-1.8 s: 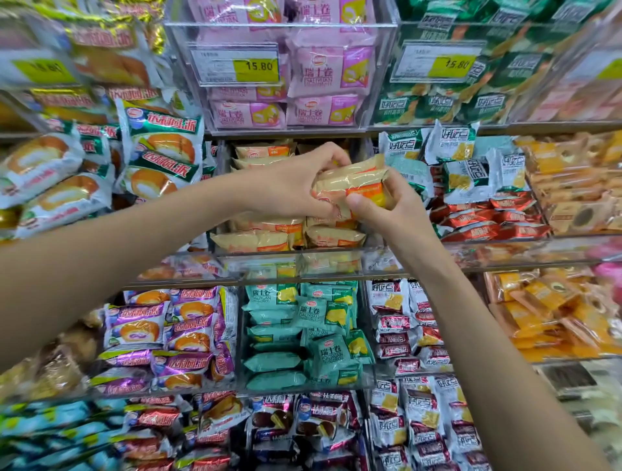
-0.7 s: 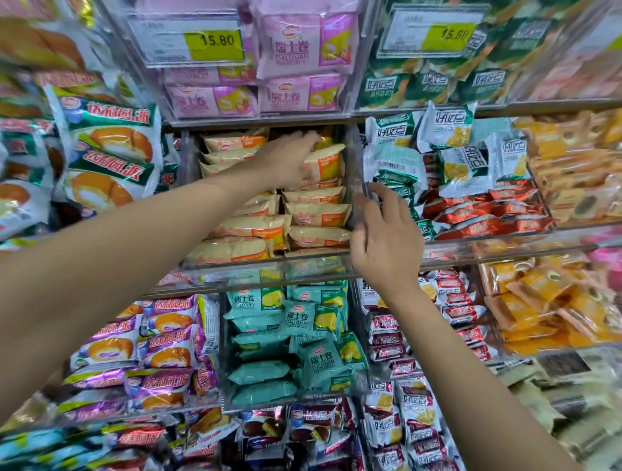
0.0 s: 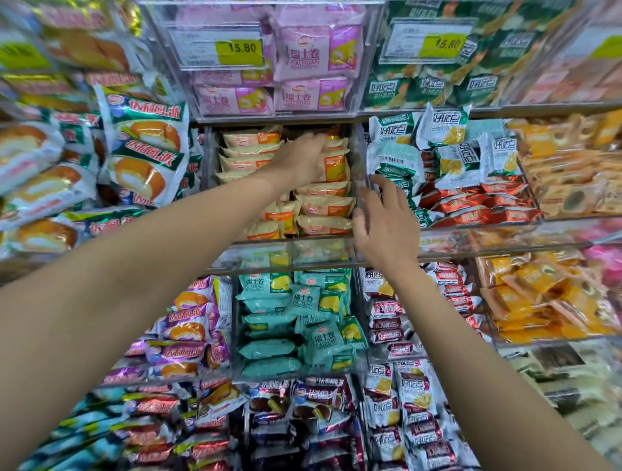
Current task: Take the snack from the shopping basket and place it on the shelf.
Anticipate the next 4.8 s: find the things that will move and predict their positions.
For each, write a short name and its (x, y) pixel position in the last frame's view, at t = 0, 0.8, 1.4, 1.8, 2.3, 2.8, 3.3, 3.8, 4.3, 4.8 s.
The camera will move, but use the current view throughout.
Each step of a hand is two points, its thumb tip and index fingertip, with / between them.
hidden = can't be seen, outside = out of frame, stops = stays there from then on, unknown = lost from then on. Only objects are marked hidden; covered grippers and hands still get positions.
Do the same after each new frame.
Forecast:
left hand: (321, 167)/(324, 150) outside outside outside outside outside outside outside outside outside
right hand: (358, 209)/(362, 198) outside outside outside outside outside outside outside outside outside

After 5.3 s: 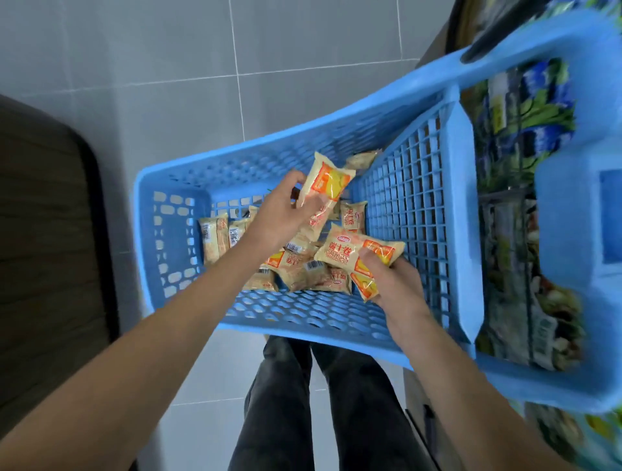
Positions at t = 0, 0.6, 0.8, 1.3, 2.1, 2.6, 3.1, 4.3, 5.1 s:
tan and orange Swiss roll packet: (362, 249) outside hidden hidden hidden hidden hidden hidden hidden
tan and orange Swiss roll packet: (363, 282) outside hidden hidden hidden hidden hidden hidden hidden
tan and orange Swiss roll packet: (322, 192) outside hidden hidden hidden hidden hidden hidden hidden
left hand: (323, 193)/(313, 192) outside unknown
right hand: (360, 248)/(363, 247) outside unknown

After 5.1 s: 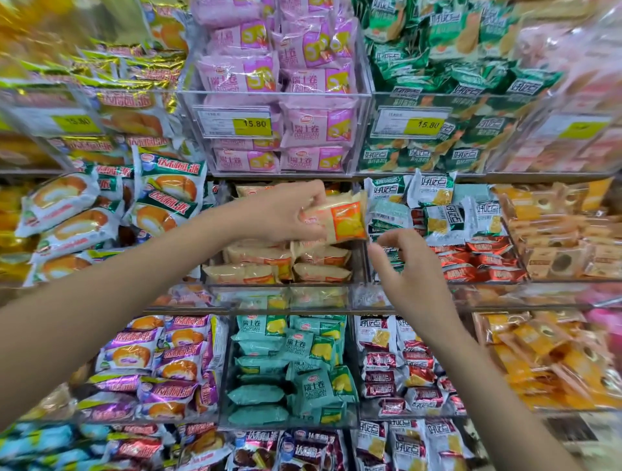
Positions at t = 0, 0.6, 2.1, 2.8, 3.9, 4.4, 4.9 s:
tan and orange Swiss roll packet: (336, 218) (328, 255) hidden hidden hidden hidden hidden
tan and orange Swiss roll packet: (340, 199) (331, 239) hidden hidden hidden hidden hidden
left hand: (328, 234)/(319, 213) (325, 255)/(324, 242) unknown
right hand: (368, 247)/(373, 244) (356, 289)/(356, 278) outside outside outside outside outside

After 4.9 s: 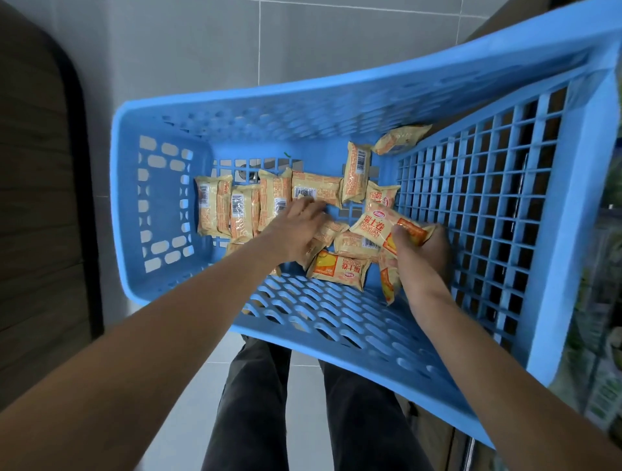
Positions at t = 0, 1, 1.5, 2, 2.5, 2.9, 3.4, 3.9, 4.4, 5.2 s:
tan and orange Swiss roll packet: (393, 229) (359, 203) (335, 202) (369, 245) (396, 248) (402, 265) (408, 262) (438, 327) outside hidden
tan and orange Swiss roll packet: (321, 236) (293, 233) (310, 240) (309, 232) (362, 249) (373, 272) (380, 271) (410, 337) outside hidden
tan and orange Swiss roll packet: (381, 195) (381, 195) (381, 195) (381, 195) (381, 195) (379, 211) (380, 211) (278, 236) outside hidden
left hand: (309, 246)/(329, 212) (281, 230)/(304, 222) (291, 221)/(320, 234) (294, 226)/(289, 207) (343, 231)/(352, 233) (381, 206)/(386, 181) (378, 212)/(382, 189) (274, 265)/(243, 259) outside unknown
right hand: (398, 223)/(409, 228) (359, 204)/(377, 199) (338, 208)/(337, 200) (359, 231)/(358, 219) (361, 246)/(365, 233) (373, 263)/(381, 264) (379, 258)/(395, 259) (410, 325)/(428, 307) outside unknown

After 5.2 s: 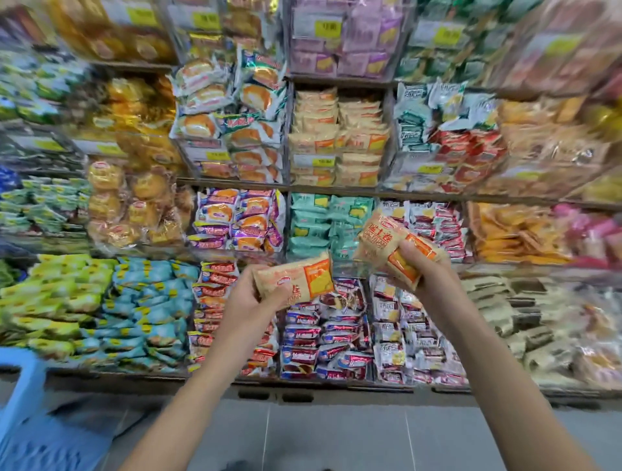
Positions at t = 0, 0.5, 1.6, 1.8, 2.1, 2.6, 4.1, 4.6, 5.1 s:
tan and orange Swiss roll packet: (408, 243) (419, 131) (434, 119) (435, 116) (406, 106) (393, 108) (373, 120) (374, 119) (338, 99)
tan and orange Swiss roll packet: (397, 262) (409, 152) (422, 139) (424, 137) (404, 100) (367, 105) (327, 92) (327, 92) (329, 86)
tan and orange Swiss roll packet: (294, 280) (329, 115) (371, 148) (371, 146) (361, 149) stops
left hand: (288, 284)/(280, 274) (323, 116)/(316, 107) (361, 148)/(365, 151) (361, 144)/(364, 149) (391, 86)/(394, 79) (360, 112)/(364, 94) (303, 94)/(311, 91) (300, 95)/(317, 81) (315, 83)/(319, 82)
right hand: (399, 243)/(394, 238) (410, 134)/(416, 133) (426, 121)/(440, 119) (428, 119)/(441, 115) (397, 114)/(410, 104) (378, 104)/(381, 108) (376, 120)/(380, 115) (376, 119)/(378, 114) (343, 95)/(347, 95)

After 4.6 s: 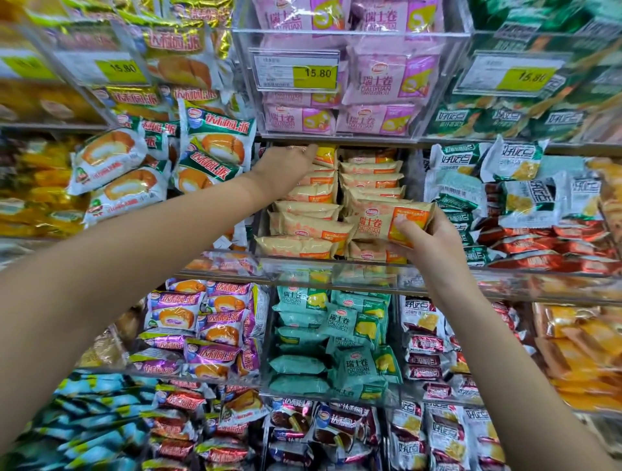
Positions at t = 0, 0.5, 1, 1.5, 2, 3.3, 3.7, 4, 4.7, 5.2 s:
tan and orange Swiss roll packet: (391, 220) (336, 174) (322, 159) (316, 159) (295, 170) hidden hidden hidden hidden hidden
left hand: (282, 161)/(307, 139) (301, 149)/(309, 144) (294, 173)/(304, 150) (285, 157)/(297, 144) (309, 190)/(317, 183) outside outside outside outside outside
right hand: (395, 216)/(399, 207) (343, 168)/(349, 168) (312, 155)/(323, 155) (315, 164)/(324, 165) (355, 198)/(354, 196) outside outside outside outside outside

